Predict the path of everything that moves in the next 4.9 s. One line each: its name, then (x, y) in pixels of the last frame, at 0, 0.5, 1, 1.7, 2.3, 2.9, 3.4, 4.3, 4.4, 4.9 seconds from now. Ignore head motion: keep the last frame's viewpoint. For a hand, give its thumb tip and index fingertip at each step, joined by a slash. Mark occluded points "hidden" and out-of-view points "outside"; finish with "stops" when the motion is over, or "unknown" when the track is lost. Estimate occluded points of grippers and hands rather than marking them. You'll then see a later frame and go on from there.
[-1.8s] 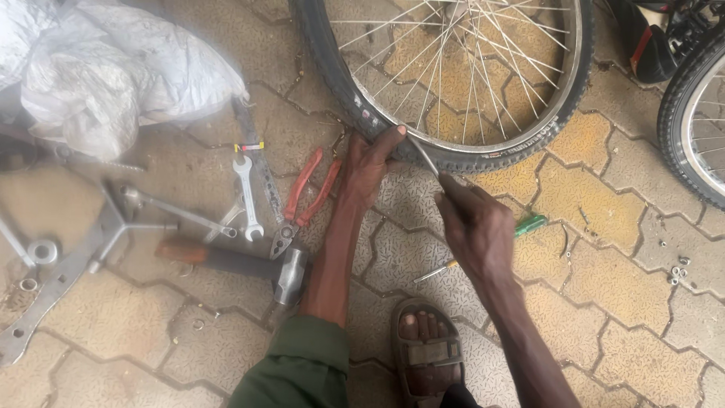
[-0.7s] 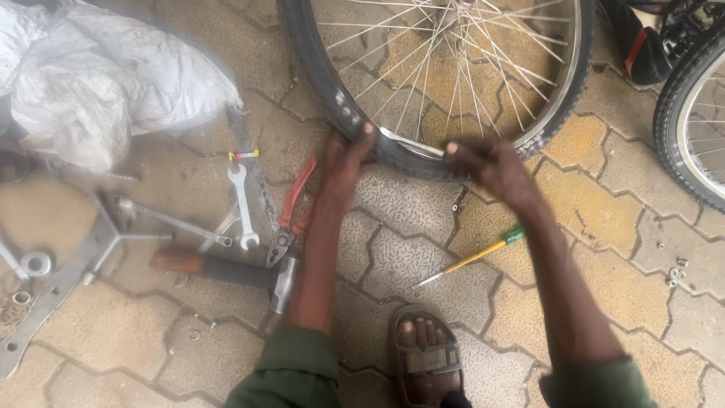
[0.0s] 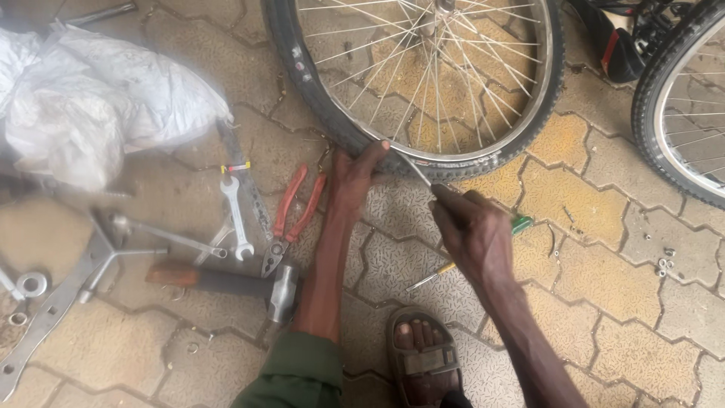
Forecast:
metal tire lever with brown handle: (433, 187) (426, 186) (449, 142) (429, 188) (432, 148) (462, 182) (430, 195) (433, 130) (444, 129) (443, 194)
left hand: (384, 145)/(373, 129) (383, 152)/(374, 133) (374, 145)/(364, 138) (380, 145)/(362, 125) (376, 154)/(359, 129) (343, 115)/(327, 114) (382, 150)/(366, 130) (376, 156)/(365, 144) (374, 151)/(364, 146) (379, 131)/(344, 120)
right hand: (439, 207)/(438, 194) (422, 191)/(419, 177) (448, 130)/(445, 140) (435, 204)/(433, 192) (431, 147)/(428, 144) (471, 190)/(463, 185) (435, 216)/(429, 201) (440, 131)/(435, 126) (441, 129)/(437, 130) (453, 207)/(448, 193)

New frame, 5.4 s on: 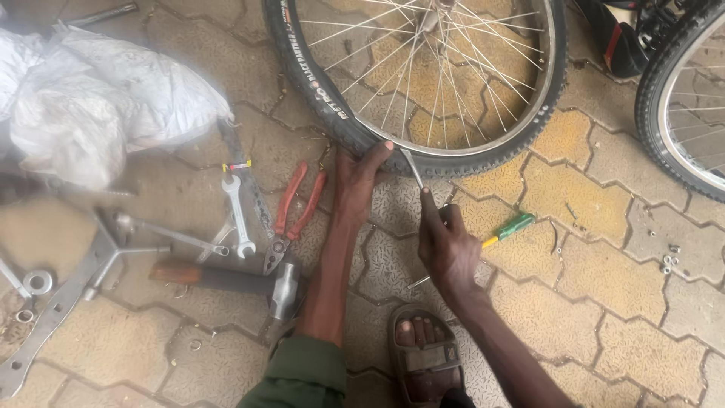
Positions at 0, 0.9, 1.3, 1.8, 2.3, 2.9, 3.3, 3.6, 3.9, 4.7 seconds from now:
metal tire lever with brown handle: (424, 190) (460, 152) (452, 202) (422, 188) (449, 121) (436, 195) (417, 186) (444, 129) (445, 138) (411, 185)
left hand: (388, 146)/(375, 127) (353, 124)/(342, 122) (395, 147)/(372, 133) (394, 155)/(387, 139) (388, 156)/(376, 141) (385, 143)/(362, 131) (383, 149)/(373, 130) (382, 155)/(369, 137) (363, 136)/(349, 130) (386, 149)/(378, 133)
right hand: (426, 212)/(422, 190) (468, 150)/(461, 154) (456, 218)/(458, 204) (428, 209)/(421, 192) (453, 119)/(442, 116) (442, 210)/(442, 197) (419, 199)/(420, 185) (456, 123)/(448, 123) (460, 128)/(448, 129) (415, 214)/(412, 193)

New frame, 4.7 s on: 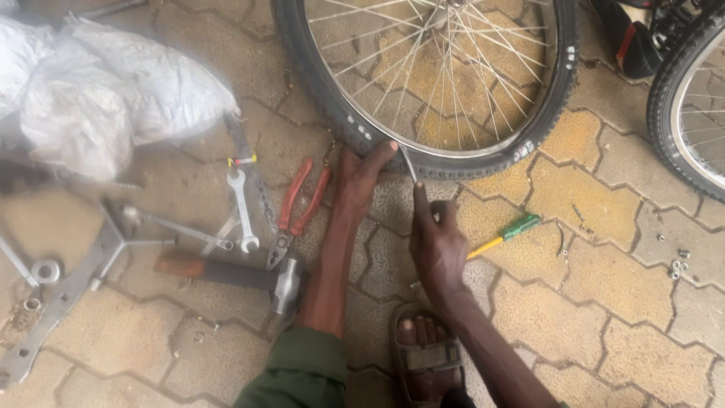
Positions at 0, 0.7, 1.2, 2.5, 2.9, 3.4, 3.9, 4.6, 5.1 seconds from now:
metal tire lever with brown handle: (417, 184) (457, 138) (415, 228) (415, 221) stops
left hand: (392, 146)/(385, 130) (378, 137)/(356, 120) (367, 120)/(328, 114) (353, 92)/(334, 85) (464, 123)/(444, 116) (414, 125)/(409, 103) (436, 188)/(435, 153) (409, 164)/(412, 163) (418, 160)/(418, 165)
right hand: (420, 213)/(417, 192) (465, 140)/(456, 135) (430, 215)/(438, 183) (483, 175)/(481, 147) (484, 164)/(492, 144) (437, 196)/(458, 149) (457, 190)/(476, 153) (440, 184)/(443, 166) (442, 177)/(443, 176)

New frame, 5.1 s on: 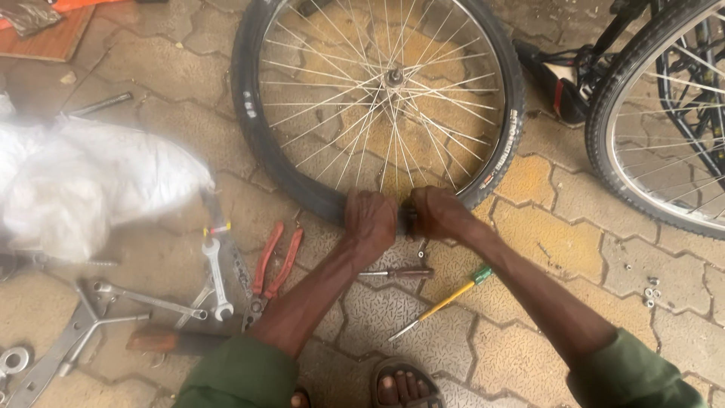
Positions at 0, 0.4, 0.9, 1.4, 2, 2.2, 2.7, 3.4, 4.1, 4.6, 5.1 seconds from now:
black rubber inner tube: hidden hidden hidden hidden hidden (391, 208) (390, 192) (429, 200) (483, 135) (491, 130) (440, 97)
left hand: (388, 213)/(390, 218) (389, 209)/(386, 217) (379, 190)/(369, 163) (380, 191)/(343, 120) (382, 190)/(348, 128) (376, 190)/(349, 130) (369, 175)/(345, 124) (374, 173)/(349, 121) (377, 176)/(349, 123) (389, 195)/(352, 125) (394, 190)/(352, 122)
right hand: (413, 227)/(414, 226) (409, 228)/(407, 224) (402, 217)/(402, 219) (405, 222)/(404, 226) (395, 227)/(402, 221) (403, 208)/(400, 213) (407, 180)/(412, 191) (446, 190)/(447, 188) (425, 165)/(429, 165) (476, 107)/(521, 87) (414, 66)/(427, 57)

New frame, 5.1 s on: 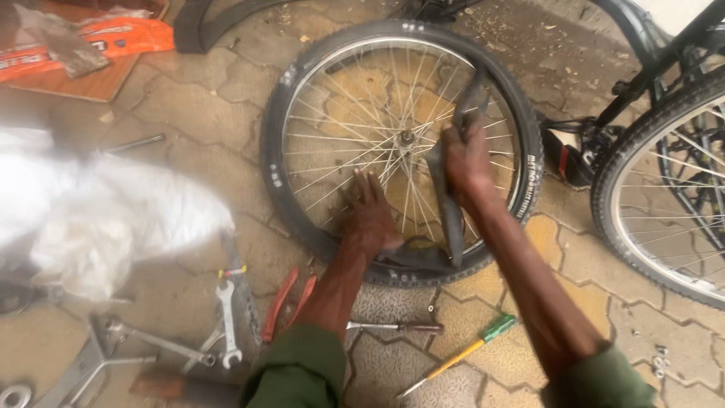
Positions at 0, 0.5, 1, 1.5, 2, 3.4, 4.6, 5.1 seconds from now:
black rubber inner tube: (453, 159) (402, 200) (519, 144) (486, 115) (447, 117) (430, 204) (433, 191) (491, 212)
left hand: (405, 241)/(368, 173) (405, 237)/(369, 169) (424, 211)/(398, 178) (385, 214)/(337, 154) (392, 227)/(336, 178) (402, 249)/(357, 212) (411, 279)/(412, 242) (396, 274)/(412, 247)
right hand: (431, 130)/(443, 121) (393, 236)/(398, 209) (481, 215)/(501, 205) (497, 192)/(517, 181) (490, 165)/(491, 164) (493, 167)/(494, 177) (435, 251)/(444, 216) (473, 227)/(465, 213)

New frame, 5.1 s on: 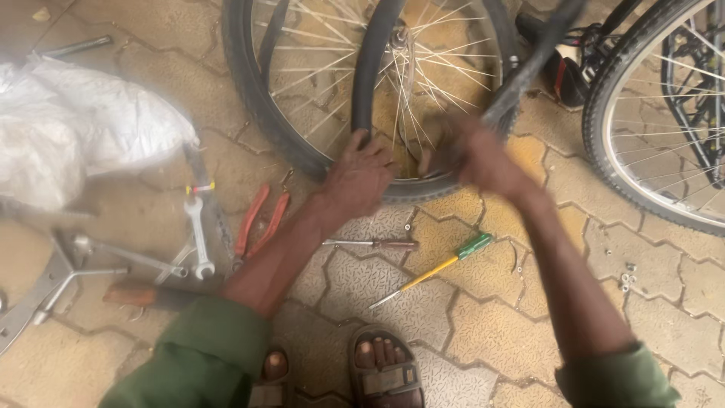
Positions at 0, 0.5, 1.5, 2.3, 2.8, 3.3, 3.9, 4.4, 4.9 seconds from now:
bicycle wheel with black tire: (391, 48) (385, 55) (388, 58) (388, 50) (388, 57) (398, 64) (400, 66) stops
black rubber inner tube: (476, 127) (453, 149) (457, 149) (463, 146) (463, 154) (475, 157) (476, 156) (474, 159) (467, 154)
left hand: (376, 194)/(393, 167) (362, 205)/(373, 172) (372, 200)/(369, 186) (377, 159)/(377, 154) (361, 176)/(365, 172) (385, 124)/(389, 87) (375, 137)/(396, 106) (382, 139)/(395, 114) (382, 149)/(396, 119)
right hand: (456, 144)/(449, 129) (390, 213)/(390, 184) (387, 214)/(387, 194) (385, 200)/(387, 190) (372, 223)/(371, 198) (373, 218)/(371, 199) (379, 212)/(381, 201) (397, 180)/(393, 171) (393, 171)/(401, 157)

